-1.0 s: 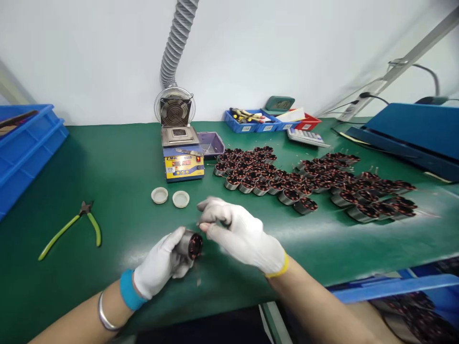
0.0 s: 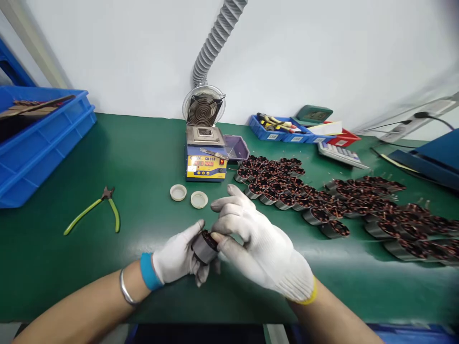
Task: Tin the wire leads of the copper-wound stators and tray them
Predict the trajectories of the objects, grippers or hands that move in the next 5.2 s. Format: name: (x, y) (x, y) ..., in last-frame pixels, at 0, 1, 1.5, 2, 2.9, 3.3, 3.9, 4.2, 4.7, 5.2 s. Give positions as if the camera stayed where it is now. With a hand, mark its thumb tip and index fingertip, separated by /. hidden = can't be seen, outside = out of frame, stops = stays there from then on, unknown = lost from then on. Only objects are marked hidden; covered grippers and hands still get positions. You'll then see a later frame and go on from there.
copper-wound stator: (205, 247) (200, 249) (194, 248) (197, 238) (200, 261) (201, 251) (197, 227) (210, 239) (218, 238) (213, 199)
left hand: (204, 219)/(217, 254) (203, 221)/(207, 242) unknown
right hand: (216, 232)/(215, 241) (208, 231)/(205, 236) (199, 229)/(200, 236) (205, 222)/(205, 230) (214, 237)/(214, 246) (220, 242)/(215, 246) (240, 227)/(241, 224) (204, 252)/(208, 219) (213, 252)/(212, 220) (211, 207)/(210, 190)

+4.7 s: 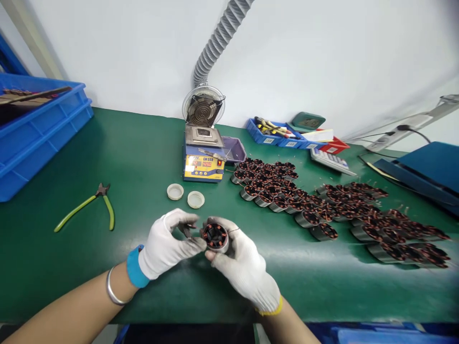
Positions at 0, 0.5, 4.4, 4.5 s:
copper-wound stator: (214, 237) (208, 199) hidden hidden
left hand: (205, 237)/(196, 219) (208, 248)/(203, 238) unknown
right hand: (208, 251)/(208, 220) (208, 207)/(207, 190) outside (348, 310)/(348, 286)

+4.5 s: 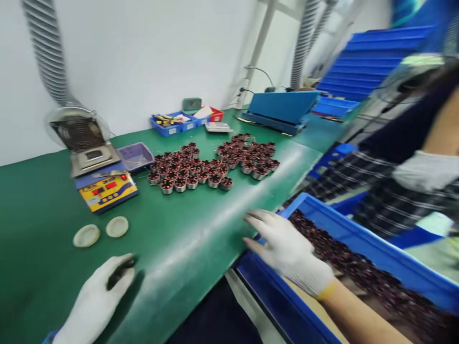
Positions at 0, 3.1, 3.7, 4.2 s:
copper-wound stator: (167, 186) (119, 276) (120, 278) (122, 279)
left hand: (130, 266)/(128, 259) (95, 254)/(105, 268) unknown
right hand: (249, 235)/(245, 218) (85, 290)/(79, 284) (49, 321)/(46, 306) (96, 259)/(100, 269)

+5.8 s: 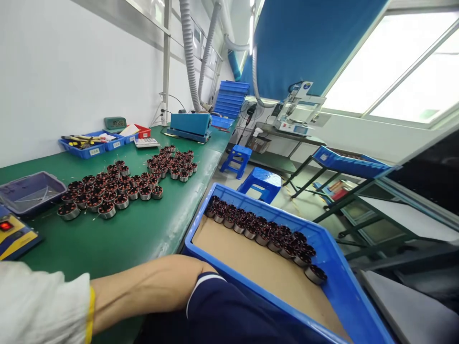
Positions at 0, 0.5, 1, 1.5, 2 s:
copper-wound stator: hidden outside outside (33, 289) (34, 271)

